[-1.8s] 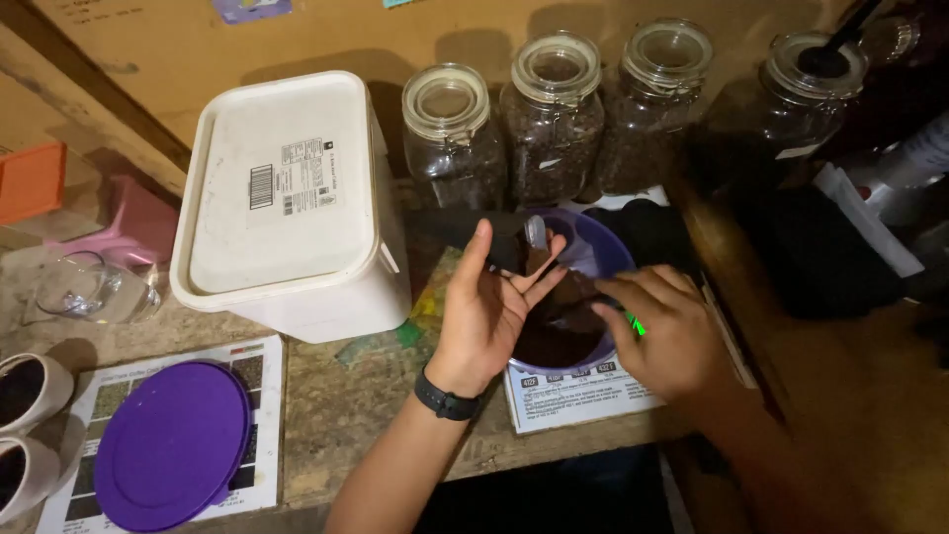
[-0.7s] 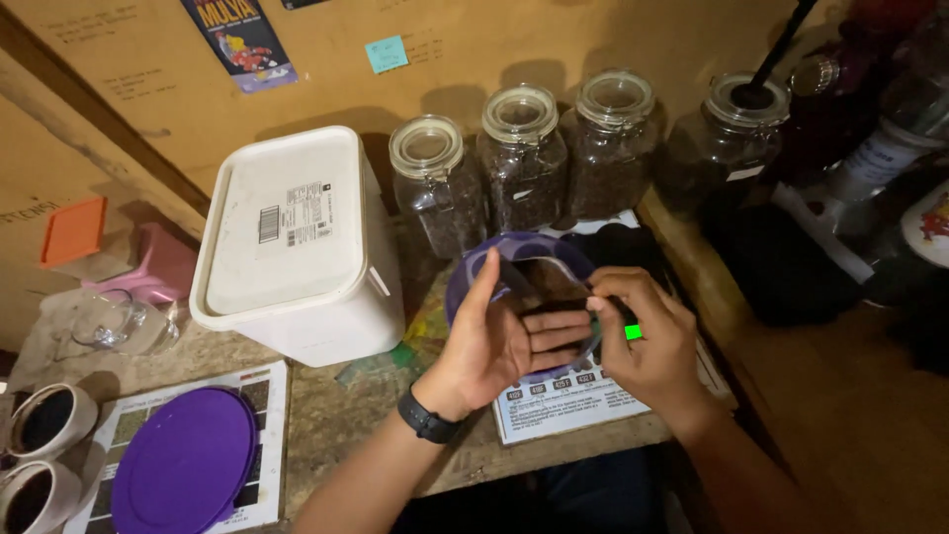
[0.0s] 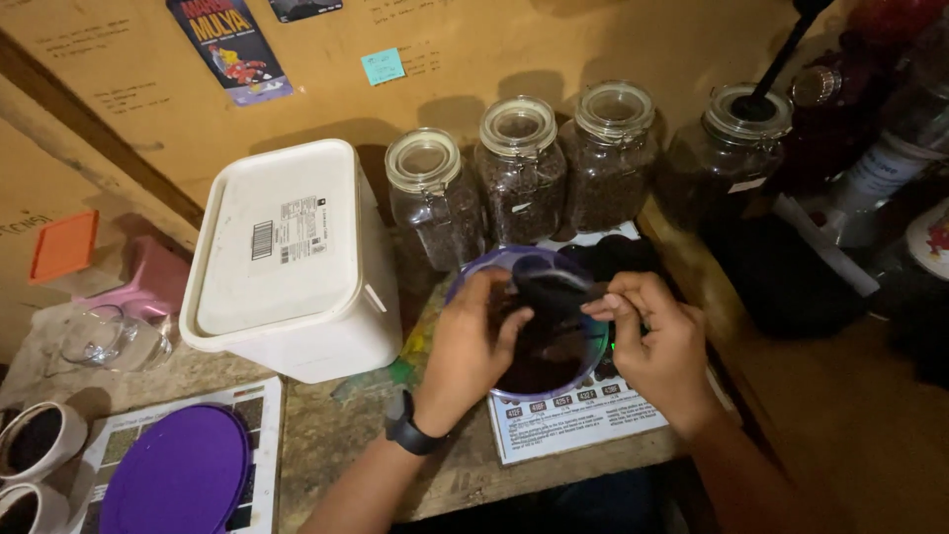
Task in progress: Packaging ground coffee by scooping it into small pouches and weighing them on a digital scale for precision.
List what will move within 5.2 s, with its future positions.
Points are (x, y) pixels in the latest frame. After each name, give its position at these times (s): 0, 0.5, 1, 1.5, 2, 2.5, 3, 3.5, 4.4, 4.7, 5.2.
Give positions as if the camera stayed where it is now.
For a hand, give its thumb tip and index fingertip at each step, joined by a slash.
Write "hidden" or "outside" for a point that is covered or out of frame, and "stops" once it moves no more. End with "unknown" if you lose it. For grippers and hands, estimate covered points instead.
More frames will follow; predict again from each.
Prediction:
black foil coffee pouch: (552, 289) (551, 298) (550, 304) (553, 298) (599, 277) (672, 253) (642, 268) (646, 264) (644, 262) (642, 261) (665, 281)
left hand: (530, 314)/(513, 279) (519, 300)/(525, 292) (516, 298)/(520, 291) (516, 288)/(521, 272) (546, 283)/(553, 274) (618, 269)/(619, 254) (598, 284)/(592, 258) (595, 284)/(585, 248) (637, 292)/(595, 229) (679, 297)/(615, 222) (710, 311)/(686, 220)
right hand: (616, 294)/(606, 297) (604, 289)/(596, 287) (624, 293)/(627, 246) (590, 293)/(588, 302) (642, 280)/(639, 299) (720, 254)/(732, 275) (681, 262)/(683, 256) (670, 276)/(676, 255) (654, 291)/(678, 281) (662, 292)/(667, 294) (681, 302)/(671, 302)

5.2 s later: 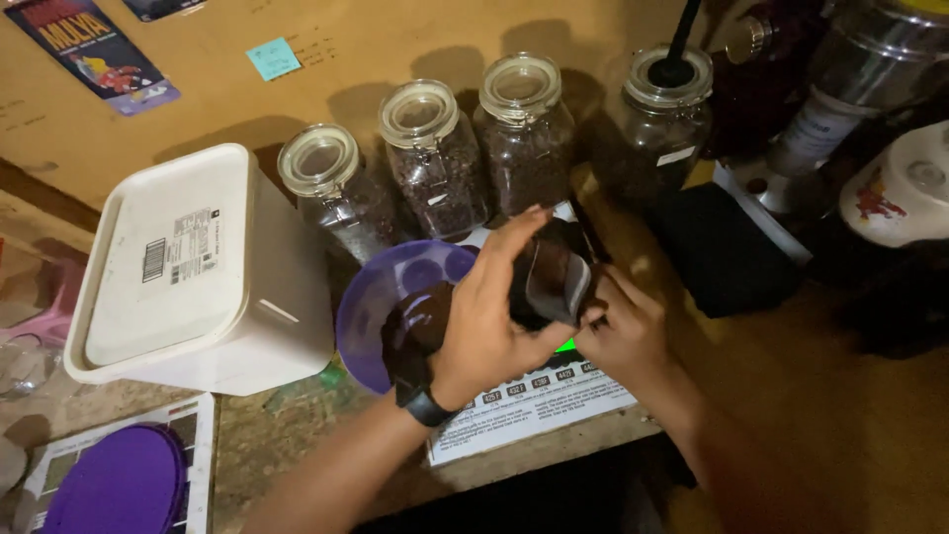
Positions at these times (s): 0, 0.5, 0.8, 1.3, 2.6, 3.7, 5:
black foil coffee pouch: (552, 276) (404, 264) (356, 253) (305, 280) (309, 297) (360, 302) (368, 304)
long black spoon: hidden hidden hidden hidden (546, 336) (473, 315) (473, 319)
left hand: (585, 309)/(543, 215) (458, 289)/(376, 197) (390, 279)/(341, 195) (329, 292)/(300, 226) (328, 321)/(308, 239) (375, 346)/(364, 247) (384, 352)/(378, 244)
right hand: (579, 294)/(576, 293) (578, 295)/(540, 264) (474, 324)/(475, 308) (455, 325)/(459, 327) (607, 364)/(619, 359) (513, 321)/(509, 315) (524, 332)/(514, 335)

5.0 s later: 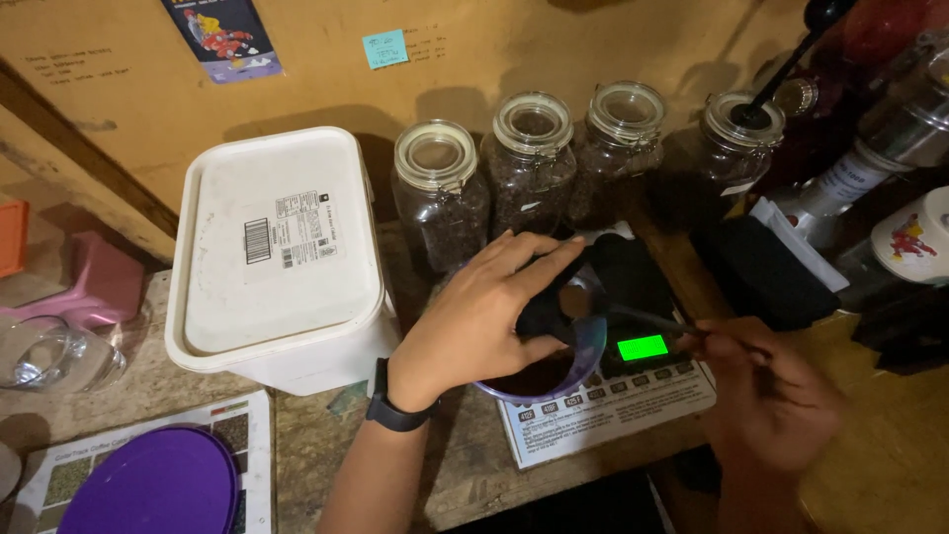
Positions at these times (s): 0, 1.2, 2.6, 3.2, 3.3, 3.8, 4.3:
black foil coffee pouch: (558, 300) (547, 286) (544, 275) (536, 248) (547, 245) (679, 211) (672, 216)
long black spoon: (652, 319) (719, 362) (691, 323) (587, 369) (577, 371) (589, 373) hidden
left hand: (562, 348)/(585, 242) (546, 319)/(564, 224) (546, 320)/(559, 213) (581, 291)/(526, 177) (595, 285)/(535, 175) (714, 251)/(681, 155) (703, 246)/(672, 166)
right hand: (720, 332)/(704, 335) (832, 411)/(796, 415) (803, 350)/(785, 359) (617, 404)/(598, 393) (606, 410)/(587, 393) (595, 400)/(584, 395) (673, 364)/(688, 340)

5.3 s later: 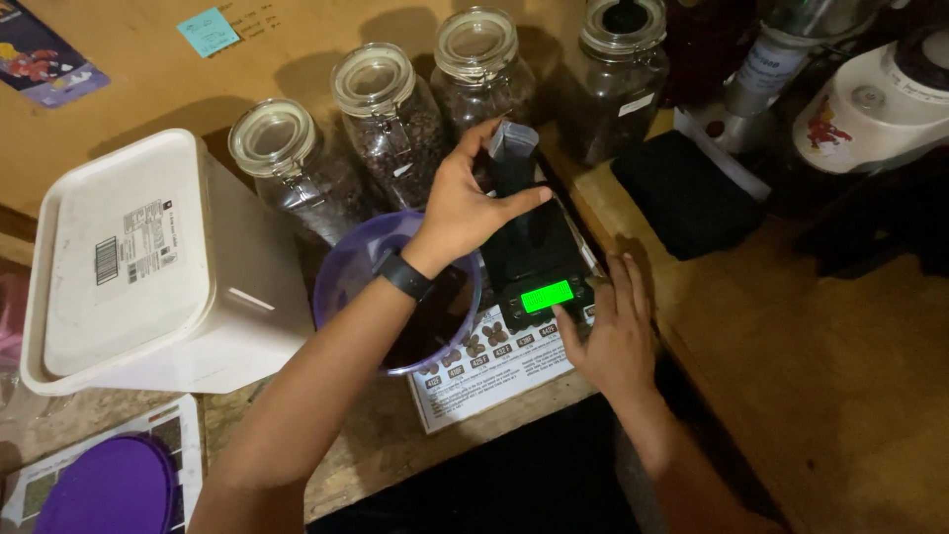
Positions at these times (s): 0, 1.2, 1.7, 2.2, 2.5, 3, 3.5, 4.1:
black foil coffee pouch: (513, 175) (519, 193) (519, 194) (519, 195) (518, 196) (507, 166) (324, 147) (302, 191)
left hand: (544, 190)/(507, 122) (562, 231)/(503, 134) (559, 233)/(501, 138) (555, 232)/(502, 140) (553, 231)/(502, 140) (542, 202)/(503, 128) (374, 172)/(310, 106) (349, 240)/(277, 135)
right hand: (555, 305)/(592, 280) (559, 303)/(595, 274) (586, 294)/(707, 271) (592, 293)/(698, 260) (596, 296)/(689, 257) (594, 296)/(672, 252) (640, 325)/(643, 275) (441, 358)/(438, 330)

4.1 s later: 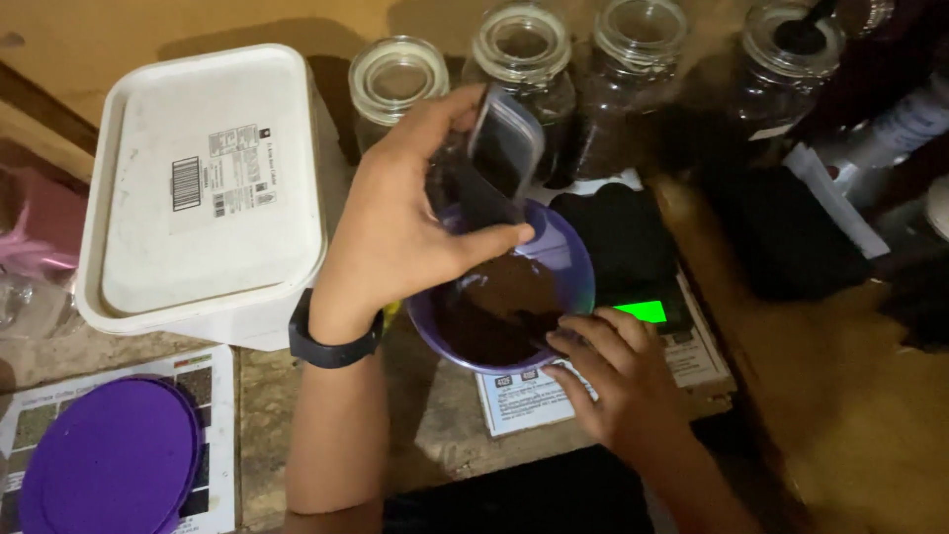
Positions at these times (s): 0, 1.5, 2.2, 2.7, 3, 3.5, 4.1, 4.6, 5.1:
black foil coffee pouch: (492, 163) (554, 259) (540, 247) (536, 243) (536, 243) (518, 189) (596, 190) (652, 184) (642, 204)
long black spoon: (541, 329) (584, 291) (649, 278) (638, 276) (642, 277) (660, 313) (570, 351) stops
left hand: (528, 231)/(486, 91) (504, 276)/(576, 203) (509, 286)/(557, 186) (507, 285)/(555, 185) (501, 277)/(552, 185) (512, 244)/(504, 133) (636, 245)/(594, 119) (668, 235)/(662, 148) (664, 264)/(642, 149)
right hand: (547, 368)/(550, 338) (607, 306)/(605, 298) (721, 297)/(721, 289) (701, 292)/(710, 281) (719, 293)/(705, 292) (734, 345)/(723, 356) (588, 390)/(573, 371) (591, 394)/(572, 372) (575, 387)/(564, 367)

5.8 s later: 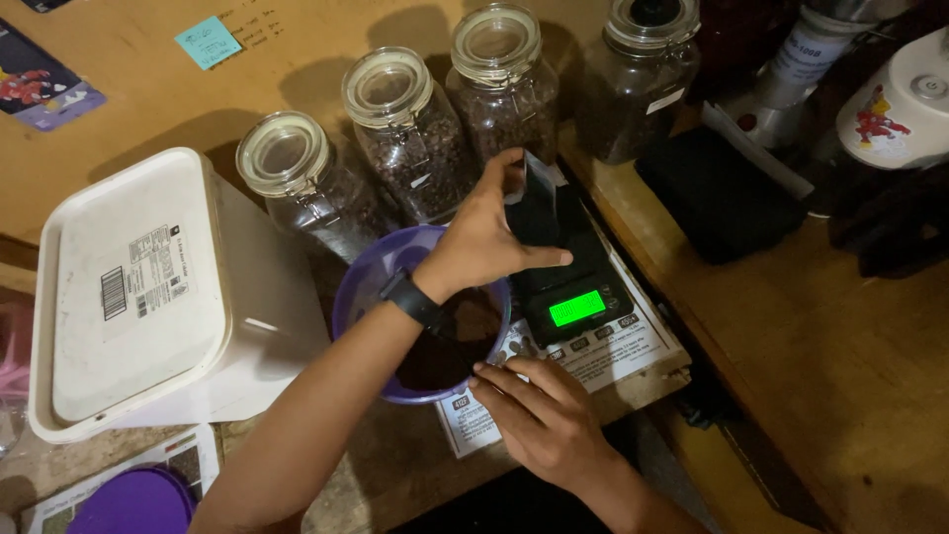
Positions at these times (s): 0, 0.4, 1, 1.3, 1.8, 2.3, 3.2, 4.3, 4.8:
black foil coffee pouch: (532, 205) (530, 197) (370, 257) (385, 308) (415, 310) (414, 302) (413, 306) (418, 314) (421, 313)
long black spoon: (474, 366) (478, 363) (505, 382) (481, 350) (445, 340) (487, 322) (499, 324) (479, 330) (481, 328)
left hand: (567, 258)/(523, 152) (560, 236)/(525, 149) (393, 268)/(345, 199) (395, 315)/(375, 251) (426, 318)/(406, 260) (417, 322)/(400, 254) (420, 327)/(399, 256) (420, 322)/(403, 263) (419, 325)/(410, 261)
right hand: (484, 394)/(473, 381) (481, 396)/(473, 387) (579, 442)/(584, 426) (543, 416)/(530, 407) (459, 357)/(461, 345) (523, 340)/(519, 338) (544, 333)/(545, 330) (515, 340)/(516, 334) (517, 340)/(516, 338)

